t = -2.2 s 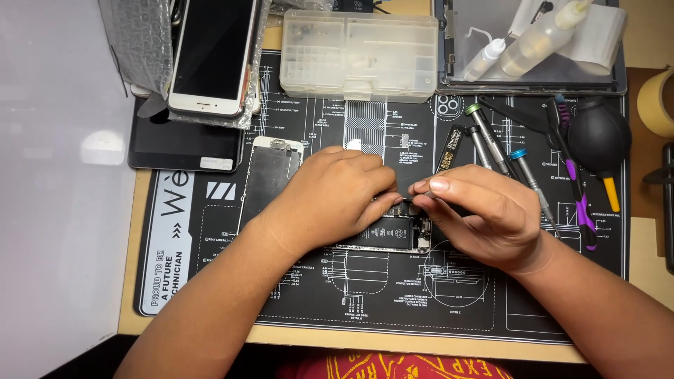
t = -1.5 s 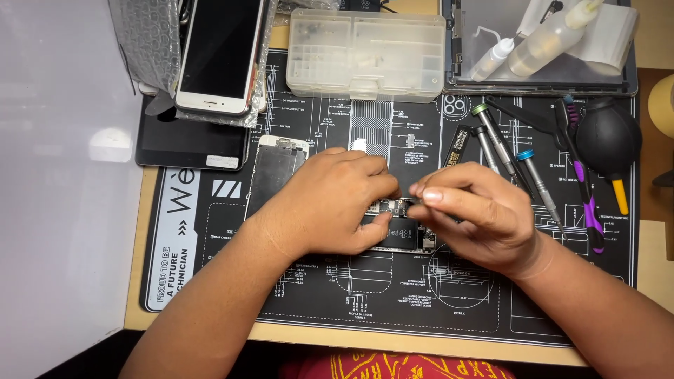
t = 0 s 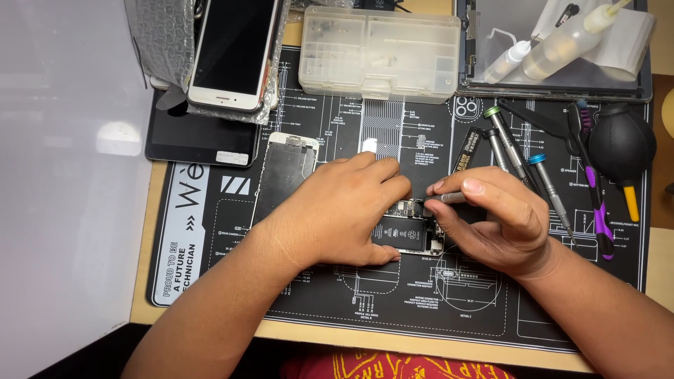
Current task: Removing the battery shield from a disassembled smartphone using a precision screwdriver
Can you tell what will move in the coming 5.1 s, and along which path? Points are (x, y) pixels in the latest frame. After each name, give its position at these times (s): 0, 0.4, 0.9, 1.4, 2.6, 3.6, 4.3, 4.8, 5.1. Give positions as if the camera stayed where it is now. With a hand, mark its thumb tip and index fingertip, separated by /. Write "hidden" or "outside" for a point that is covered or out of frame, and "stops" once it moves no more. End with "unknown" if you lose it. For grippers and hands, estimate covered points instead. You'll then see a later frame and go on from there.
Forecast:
red-capped precision screwdriver: (449, 198) (458, 196) (529, 164) (498, 135) (501, 166) (527, 156) (523, 194) (460, 207) (456, 207)
flat black stick with gold lettering: (467, 152) (467, 152) (467, 152) (467, 152) (456, 173) hidden (497, 162) stops
right hand: (432, 204)/(469, 187) (447, 208)/(491, 179) (494, 165)/(588, 116) (477, 138)/(489, 127) (470, 160)/(458, 156) (503, 149)/(496, 154) (477, 198)/(596, 151) (440, 222)/(489, 188) (436, 223)/(476, 189)

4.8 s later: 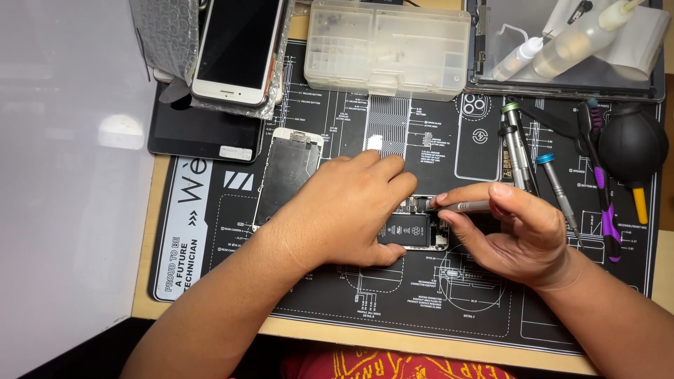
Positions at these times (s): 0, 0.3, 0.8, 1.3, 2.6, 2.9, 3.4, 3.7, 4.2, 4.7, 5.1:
red-capped precision screwdriver: (468, 206) (464, 206) (445, 213) (438, 212) (453, 221) (445, 215) (449, 224) (441, 225) (449, 215) (460, 212) (471, 210)
opened smartphone body with battery: (397, 223) (397, 223) (397, 223) (396, 223) (410, 243) (410, 243) (410, 243) (410, 243) (397, 222) stops
left hand: (400, 256)/(397, 195) (399, 255)/(398, 195) (400, 255)/(398, 196) (399, 256)/(399, 195) (447, 227)/(456, 215) (454, 226)/(432, 208) (449, 231)/(451, 222) (447, 240)/(436, 214) (383, 195)/(388, 187) (384, 190)/(387, 185) (386, 191)/(390, 185)
right hand: (446, 221)/(499, 187) (442, 222)/(485, 188) (441, 225)/(470, 206) (442, 221)/(458, 200) (447, 223)/(464, 217) (453, 229)/(465, 214) (449, 233)/(467, 231) (440, 236)/(459, 239) (457, 225)/(471, 214) (455, 221)/(492, 201) (462, 219)/(510, 198)

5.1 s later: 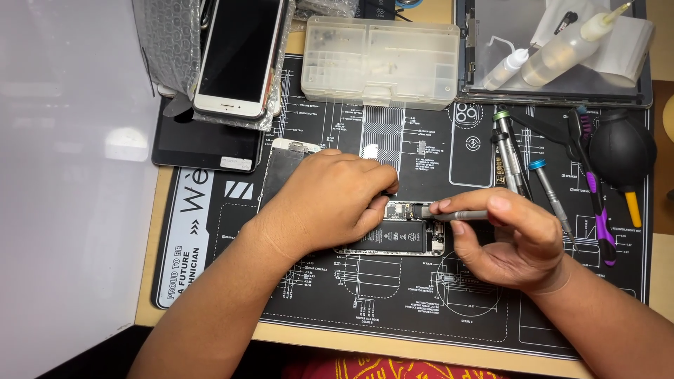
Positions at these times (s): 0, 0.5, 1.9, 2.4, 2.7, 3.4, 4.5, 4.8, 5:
red-capped precision screwdriver: (461, 216) (462, 210) (464, 210) (458, 209) (458, 209) (526, 152) (487, 181) (495, 184) (506, 179)
right hand: (455, 225)/(497, 204) (456, 223)/(496, 192) (456, 221)/(493, 191) (450, 222)/(482, 190) (452, 221)/(486, 188) (497, 158)/(515, 138) (460, 171)/(456, 168) (467, 171)/(453, 163) (475, 168)/(454, 160)

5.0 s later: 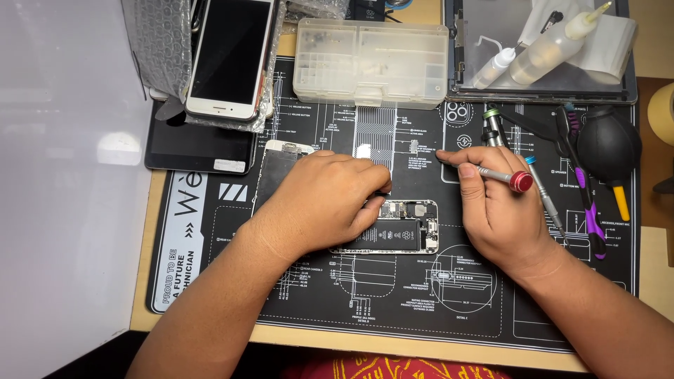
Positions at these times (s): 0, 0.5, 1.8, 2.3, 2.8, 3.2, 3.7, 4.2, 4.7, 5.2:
red-capped precision screwdriver: (497, 176) (506, 174) (462, 215) (453, 217) (447, 226) (445, 230) (445, 232) (447, 228) (450, 226) (468, 213)
left hand: (379, 200)/(378, 192) (379, 202)/(378, 194) (389, 259)/(389, 197) stops
right hand: (466, 165)/(446, 159) (476, 163)/(463, 153) (439, 225)/(479, 199) (433, 228)/(472, 207) (426, 237)/(469, 224) (429, 234)/(461, 234) (440, 241)/(470, 242) (432, 235)/(470, 230) (433, 237)/(474, 226) (457, 225)/(505, 198)

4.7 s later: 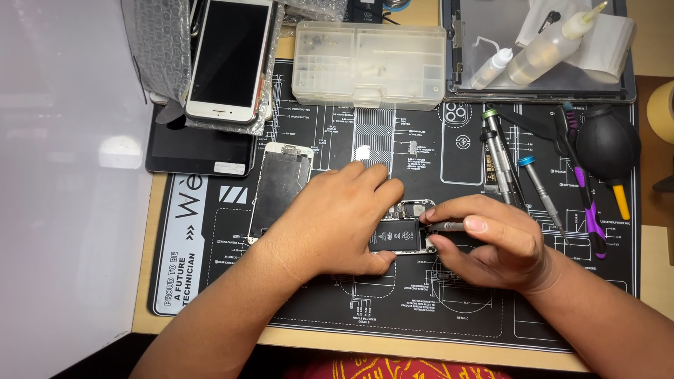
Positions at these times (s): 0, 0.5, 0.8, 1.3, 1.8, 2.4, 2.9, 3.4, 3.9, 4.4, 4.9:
red-capped precision screwdriver: (449, 226) (466, 213) (458, 213) (510, 185) (500, 162) (487, 196) (508, 182) (509, 205) (487, 194) (474, 192) (465, 187)
opened smartphone body with battery: (386, 230) (386, 229) (386, 229) (387, 229) (386, 229) (386, 228) (386, 230) (397, 230) (412, 226) (423, 246) (422, 248)
left hand: (390, 260)/(389, 200) (390, 260)/(389, 200) (390, 260)/(389, 199) (389, 259)/(389, 200) (390, 259)/(388, 200) (390, 260)/(388, 200) (389, 261)/(386, 200) (402, 259)/(388, 202) (418, 254)/(389, 210) (442, 277)/(401, 222) (442, 274)/(400, 221)
right hand: (432, 237)/(472, 225) (456, 225)/(502, 198) (446, 229)/(482, 197) (476, 194)/(550, 140) (467, 161)/(484, 156) (456, 179)/(450, 177) (472, 166)/(457, 168) (459, 198)/(493, 176) (446, 202)/(522, 175) (447, 203)/(510, 176) (439, 203)/(492, 163)

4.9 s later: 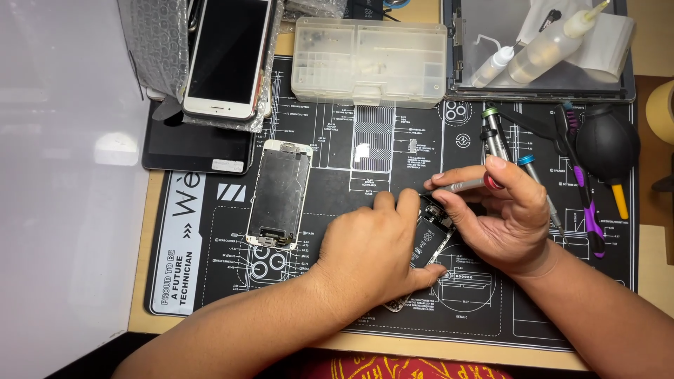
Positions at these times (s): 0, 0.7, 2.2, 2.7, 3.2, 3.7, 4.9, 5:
red-capped precision screwdriver: (465, 185) (435, 191) (457, 187) (468, 186) (522, 136) (508, 130) (493, 166) (499, 165)
opened smartphone body with battery: (421, 246) (420, 246) (407, 254) stops
left hand: (441, 273)/(399, 220) (440, 272)/(400, 216) (408, 210)/(397, 207) (397, 199)/(395, 202) (400, 200)/(390, 209) (404, 206)/(394, 211) (405, 204)/(395, 208) (406, 203)/(389, 212)
right hand: (439, 201)/(493, 161) (432, 200)/(442, 175) (451, 195)/(481, 166) (450, 198)/(496, 167) (494, 141)/(511, 125) (486, 135)/(497, 118) (465, 155)/(461, 150) (468, 155)/(462, 148)

